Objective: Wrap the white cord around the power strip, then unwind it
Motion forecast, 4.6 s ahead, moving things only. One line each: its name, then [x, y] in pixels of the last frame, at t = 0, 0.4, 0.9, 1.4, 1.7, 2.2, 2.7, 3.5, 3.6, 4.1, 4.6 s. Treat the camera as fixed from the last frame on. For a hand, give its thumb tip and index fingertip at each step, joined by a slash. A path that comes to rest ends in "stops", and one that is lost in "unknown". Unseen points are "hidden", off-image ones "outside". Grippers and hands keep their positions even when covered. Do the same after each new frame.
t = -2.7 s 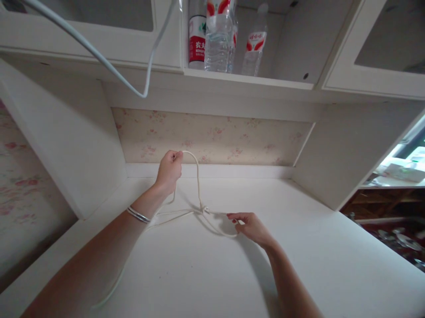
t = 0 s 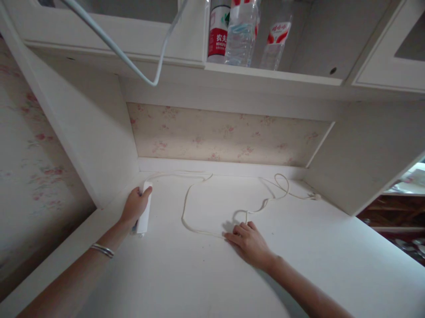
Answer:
white power strip with cord: [144, 209] [146, 219] [149, 210] [159, 212] [181, 220] [201, 202] [198, 227] [215, 249] [215, 245] [200, 213] [193, 214]
left hand: [151, 188]/[147, 194] [159, 200]/[150, 201] [156, 211]/[146, 204] [163, 218]/[162, 211] [181, 232]/[184, 216] [200, 213]/[199, 198] [198, 235]/[202, 219] [212, 264]/[219, 237] [211, 259]/[218, 231] [198, 221]/[197, 199] [191, 223]/[193, 202]
right hand: [232, 239]/[225, 235] [277, 208]/[272, 207] [212, 222]/[207, 220] [203, 217]/[198, 205] [202, 201]/[202, 189] [204, 214]/[203, 214] [202, 227]/[210, 236] [224, 202]/[221, 223] [225, 201]/[222, 220] [214, 211]/[212, 219] [202, 228]/[210, 237]

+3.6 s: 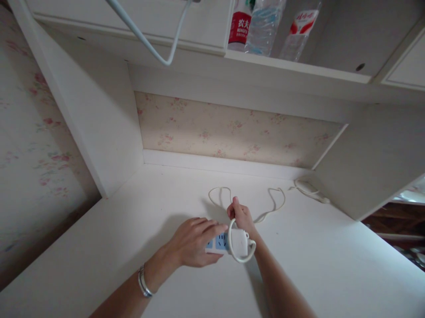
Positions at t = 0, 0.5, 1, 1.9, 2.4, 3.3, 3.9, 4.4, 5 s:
white power strip with cord: [223, 242] [208, 209] [200, 209] [219, 250] [201, 202] [211, 241] [221, 248] [205, 208] [203, 209]
left hand: [220, 256]/[227, 228] [207, 217]/[207, 194] [198, 218]/[200, 197] [212, 262]/[220, 243] [205, 215]/[202, 196] [208, 252]/[213, 237] [218, 271]/[225, 243] [207, 219]/[205, 200] [202, 217]/[201, 204]
right hand: [234, 198]/[229, 217] [221, 208]/[218, 215] [210, 224]/[217, 233] [220, 208]/[227, 224] unknown

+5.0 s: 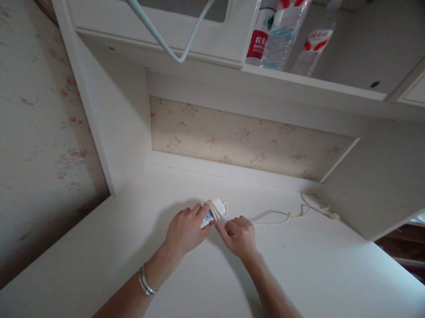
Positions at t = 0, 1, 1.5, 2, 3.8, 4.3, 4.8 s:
white power strip with cord: [209, 215] [228, 256] [240, 284] [211, 206] [216, 214] [214, 222] [233, 274]
left hand: [208, 222]/[208, 209] [229, 271]/[226, 253] [240, 308]/[233, 273] [219, 221]/[211, 206] [215, 225]/[217, 219] [209, 233]/[214, 227] [219, 288]/[226, 280]
right hand: [219, 223]/[228, 236] [224, 222]/[229, 238] [231, 215]/[231, 232] [228, 214]/[230, 231] [228, 216]/[229, 228] [225, 222]/[233, 235] [233, 215]/[239, 230]

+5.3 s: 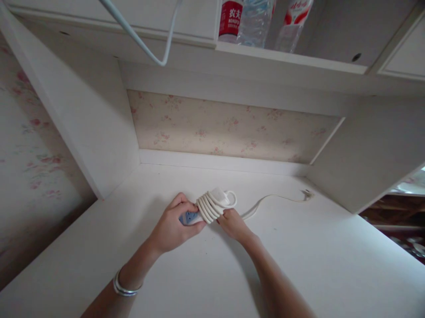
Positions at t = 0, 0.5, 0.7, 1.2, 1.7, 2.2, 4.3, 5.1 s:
white power strip with cord: [205, 208] [199, 206] [204, 218] [222, 253] [213, 221] [200, 205] [227, 240] [208, 208]
left hand: [202, 222]/[200, 215] [196, 215]/[196, 213] [202, 227]/[203, 224] [210, 265]/[212, 261] [209, 236]/[205, 231] [198, 215]/[198, 214] [211, 255]/[215, 251] [201, 221]/[203, 219]

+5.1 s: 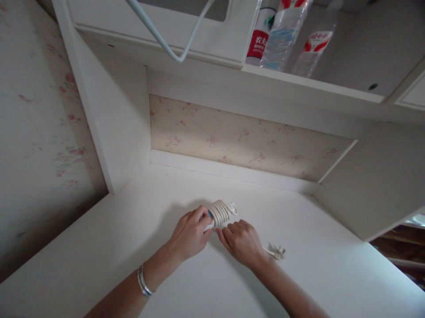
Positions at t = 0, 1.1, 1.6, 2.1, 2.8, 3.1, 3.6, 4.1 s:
white power strip with cord: [216, 215] [230, 239] [234, 235] [233, 227] [213, 210] [214, 215] [216, 218] [219, 218]
left hand: [209, 227]/[211, 225] [219, 253]/[219, 252] [220, 249]/[220, 249] [220, 243]/[222, 245] [207, 223]/[209, 224] [207, 230]/[211, 229] [219, 246]/[223, 238] [223, 249]/[228, 242]
right hand: [220, 232]/[226, 239] [212, 205]/[218, 210] [224, 210]/[229, 223] [224, 227]/[224, 226] [225, 228]/[217, 231] [229, 226]/[219, 233] [228, 219]/[224, 219] [232, 211]/[234, 206]

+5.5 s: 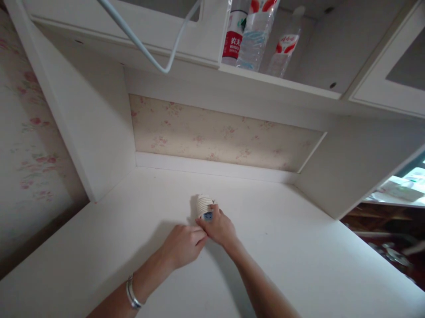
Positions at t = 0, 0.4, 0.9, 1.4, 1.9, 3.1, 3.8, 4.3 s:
white power strip with cord: [206, 210] [204, 206] [259, 199] [272, 198] [275, 198] [281, 202] stops
left hand: [205, 236]/[204, 243] [198, 230]/[195, 236] [195, 231]/[191, 241] [203, 231]/[200, 240] [202, 230]/[201, 239] [197, 240]/[211, 232] stops
right hand: [200, 220]/[211, 208] [206, 217]/[211, 205] [260, 207]/[265, 200] [271, 202]/[276, 195] [271, 202]/[282, 192] [198, 250]/[191, 253] stops

